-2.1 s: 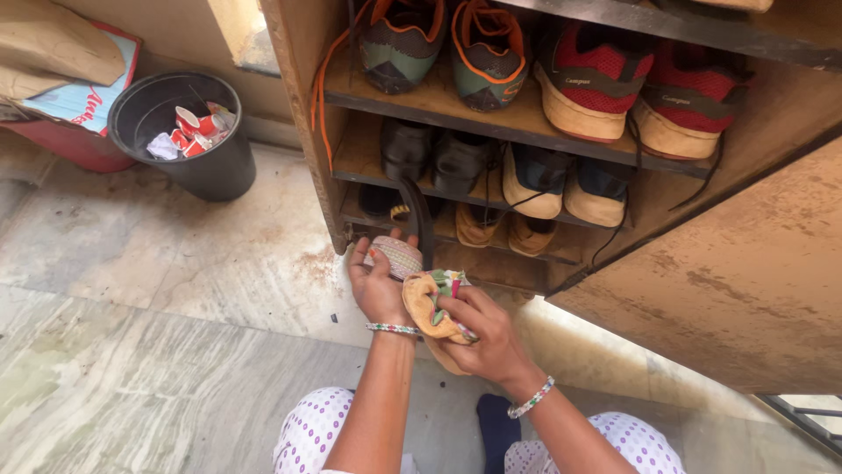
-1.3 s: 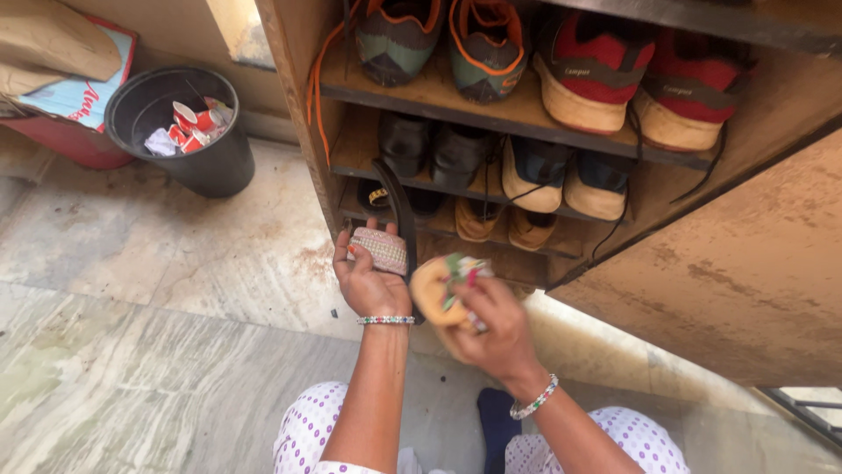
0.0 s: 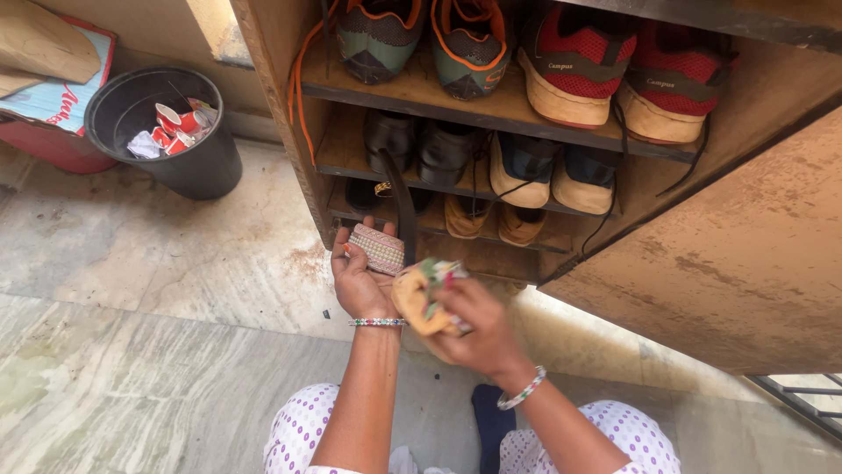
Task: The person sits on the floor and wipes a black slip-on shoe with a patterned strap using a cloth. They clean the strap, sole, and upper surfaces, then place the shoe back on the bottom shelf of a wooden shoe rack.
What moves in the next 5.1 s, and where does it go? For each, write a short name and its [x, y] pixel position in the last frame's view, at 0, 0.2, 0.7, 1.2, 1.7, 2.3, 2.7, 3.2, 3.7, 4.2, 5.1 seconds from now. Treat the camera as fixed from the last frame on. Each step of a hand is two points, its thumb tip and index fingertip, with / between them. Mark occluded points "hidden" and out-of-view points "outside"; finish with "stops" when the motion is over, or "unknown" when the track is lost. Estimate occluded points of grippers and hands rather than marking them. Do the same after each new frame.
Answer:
yellow cloth with floral print: [424, 296] [423, 297] [444, 277] [430, 293] [452, 273] [432, 292] [438, 287] [464, 259] [422, 299] outside outside
black sandal with beaded strap: [393, 242] [395, 242] [399, 245] [417, 249] [425, 256] [423, 252] [423, 250] [435, 263] [392, 281] [249, 454] [246, 473]
left hand: [347, 242]/[344, 227] [352, 243]/[345, 227] [353, 241]/[346, 225] [377, 247]/[371, 231] [388, 253]/[384, 237] [381, 253]/[380, 239] [384, 253]/[385, 238] [400, 251]/[395, 236] [385, 258]/[391, 237] outside outside
right hand: [427, 330]/[433, 295] [424, 322]/[428, 291] [444, 301]/[454, 271] [433, 321]/[423, 279] [452, 295]/[451, 260] [437, 323]/[434, 284] [441, 315]/[436, 278] [461, 269]/[474, 228] [405, 298]/[408, 251] outside/[217, 468] outside

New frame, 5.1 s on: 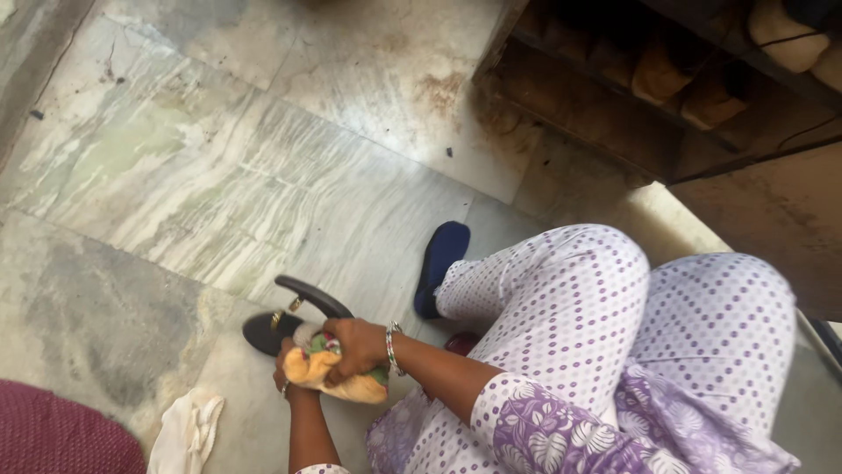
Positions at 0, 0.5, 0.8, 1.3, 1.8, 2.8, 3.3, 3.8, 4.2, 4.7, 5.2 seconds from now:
yellow cloth with floral print: [329, 369] [420, 245] [498, 205] [663, 158] [712, 155] [696, 177] [666, 163] [683, 161] [644, 175] [657, 159] [693, 157]
black sandal with beaded strap: [322, 313] [450, 197] [534, 171] [655, 181] [641, 225] [601, 173] stops
black sandal with beaded strap: [287, 337] [395, 207] [449, 188] [600, 134] [604, 166] [602, 130] [594, 108] [573, 108] [598, 101] [621, 83] [599, 99]
left hand: [310, 360]/[302, 360] [429, 213]/[431, 212] [486, 204]/[483, 204] [586, 225]/[586, 169] [637, 168]/[627, 141] [621, 101]/[610, 124] [583, 85]/[594, 80] [561, 90]/[557, 125] [597, 81]/[602, 79] [624, 81]/[622, 90] [595, 87]/[591, 122]
right hand: [329, 389]/[324, 339] [411, 257]/[434, 219] [492, 208]/[517, 183] [679, 142]/[639, 128] [731, 137]/[703, 114] [697, 194]/[733, 137] [665, 198]/[671, 146] [686, 181]/[699, 135] [637, 205]/[645, 157] [644, 177]/[664, 136] [694, 169]/[713, 135]

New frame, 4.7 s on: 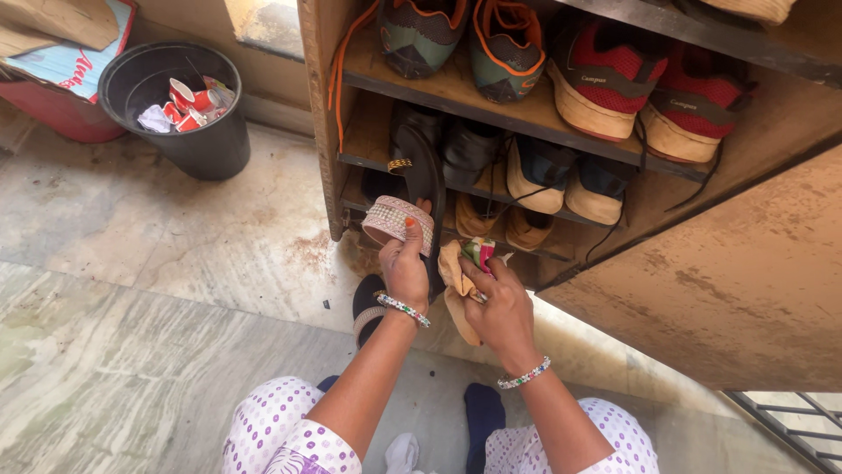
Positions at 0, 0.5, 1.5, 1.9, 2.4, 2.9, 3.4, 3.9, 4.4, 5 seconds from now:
yellow cloth with floral print: [462, 276] [488, 272] [491, 266] [457, 285] [468, 275] [515, 248] [459, 274] [502, 257] [519, 255] [459, 273]
black sandal with beaded strap: [417, 217] [419, 225] [449, 243] [437, 237] [443, 239] [450, 255] [427, 258] [433, 267] [435, 268] [427, 263]
left hand: [410, 220]/[428, 219] [407, 219]/[423, 242] [441, 238]/[458, 239] [429, 236]/[446, 252] [439, 235]/[457, 256] [453, 254]/[453, 256] [419, 226]/[411, 234] [441, 232]/[432, 247] [440, 232]/[431, 247] [430, 229]/[422, 242]
right hand: [456, 294]/[461, 256] [490, 283]/[499, 251] [484, 263]/[500, 242] [453, 301]/[461, 269] [464, 281]/[473, 254] [513, 244]/[551, 207] [469, 298]/[450, 257] [521, 277]/[500, 228] [526, 261]/[529, 220] [478, 296]/[453, 253]

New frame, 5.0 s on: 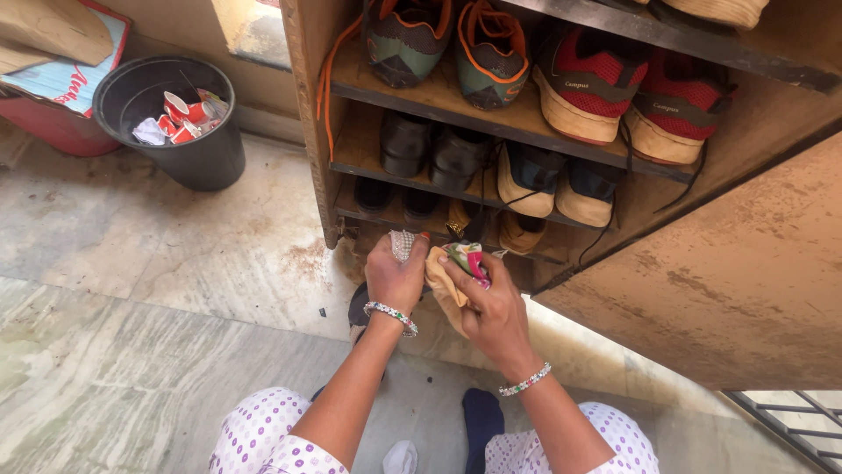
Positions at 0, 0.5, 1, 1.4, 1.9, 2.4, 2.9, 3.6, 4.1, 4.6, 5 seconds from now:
yellow cloth with floral print: [451, 276] [490, 265] [523, 251] [451, 274] [479, 266] [512, 261] [534, 247] [517, 258] [544, 246] [524, 259] [492, 273]
black sandal with beaded strap: [421, 267] [428, 274] [426, 267] [416, 269] [425, 270] [428, 271] [430, 270] [430, 272] [436, 276] [420, 281] [418, 274]
left hand: [423, 234]/[415, 247] [433, 242]/[427, 253] [421, 238]/[416, 247] [420, 241]/[417, 249] [437, 243]/[429, 253] [441, 248]/[432, 257] [427, 239]/[420, 250] [432, 246]/[426, 256] [436, 248]/[430, 256] [405, 233]/[395, 251] [419, 266]/[379, 250]
right hand: [471, 299]/[445, 257] [505, 278]/[491, 236] [523, 253]/[535, 223] [465, 301]/[449, 258] [505, 284]/[482, 245] [511, 254]/[516, 229] [539, 242]/[548, 222] [514, 250]/[518, 232] [546, 237]/[549, 233] [528, 256]/[519, 237] [484, 279]/[489, 249]

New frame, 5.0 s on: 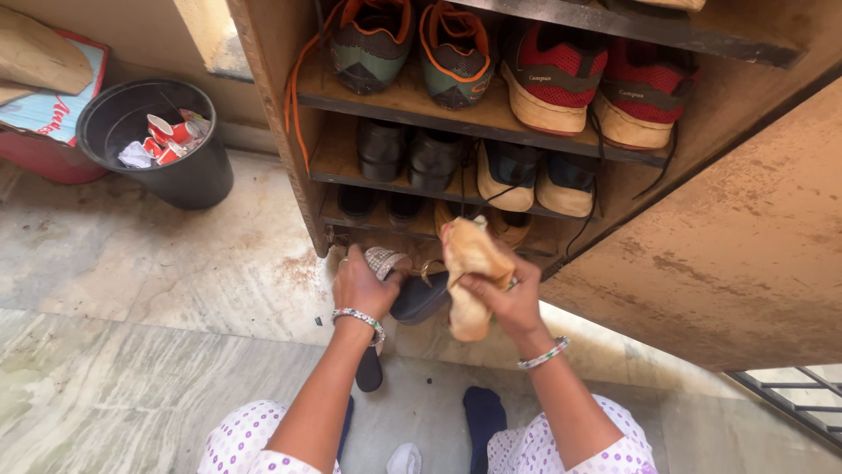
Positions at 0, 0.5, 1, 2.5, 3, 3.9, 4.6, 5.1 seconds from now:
yellow cloth with floral print: [471, 274] [429, 296] [454, 271] [441, 290] [438, 293] [461, 273] [446, 285] [474, 262]
left hand: [403, 272]/[363, 258] [373, 253]/[365, 222] [372, 254]/[365, 219] [377, 253]/[371, 219] [382, 258]/[382, 225] [380, 256]/[375, 221] [381, 261]/[380, 224] [389, 264]/[391, 229]
right hand: [463, 280]/[468, 250] [431, 323]/[428, 280] [460, 288]/[459, 248] [451, 301]/[452, 256] [453, 309]/[435, 275] [475, 286]/[463, 255] [452, 303]/[447, 276] [473, 270]/[480, 237]

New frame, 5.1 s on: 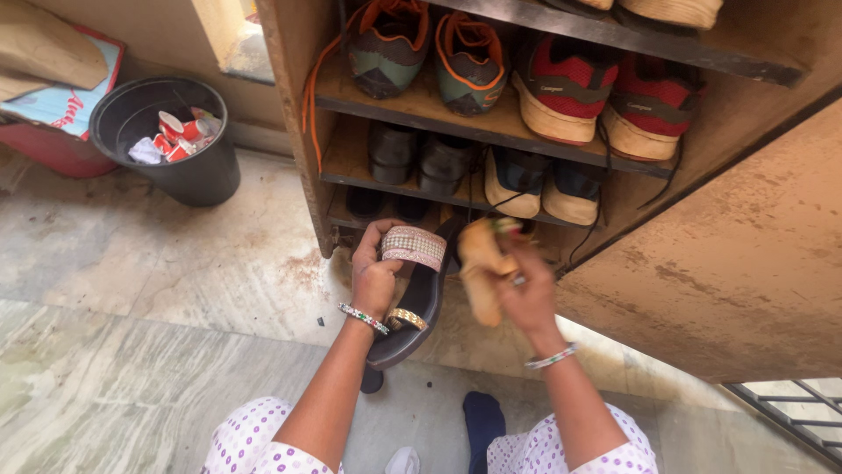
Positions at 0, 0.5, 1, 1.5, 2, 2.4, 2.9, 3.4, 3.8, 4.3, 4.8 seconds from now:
yellow cloth with floral print: [484, 263] [477, 267] [508, 257] [490, 259] [461, 286] [464, 293] [463, 265] [444, 278] [458, 274] [448, 276] [464, 250]
black sandal with beaded strap: [417, 279] [427, 283] [427, 288] [428, 294] [408, 310] [422, 297] [437, 292] [420, 271] [430, 282] [420, 265] [438, 289]
left hand: [400, 263]/[402, 228] [410, 268]/[418, 233] [418, 267]/[427, 237] [422, 275]/[433, 242] [424, 293]/[403, 261] [437, 273]/[434, 281] [444, 267]/[441, 284] [409, 245]/[422, 258] [433, 260]/[429, 279] [414, 247]/[428, 258] [446, 272]/[452, 280]
right hand: [484, 271]/[491, 239] [479, 275]/[482, 247] [506, 253]/[516, 233] [489, 257]/[495, 233] [464, 291]/[466, 256] [466, 300]/[469, 264] [454, 302]/[454, 269] [442, 316]/[434, 293] [449, 304]/[445, 275] [437, 300]/[440, 274] [469, 279]/[469, 243]

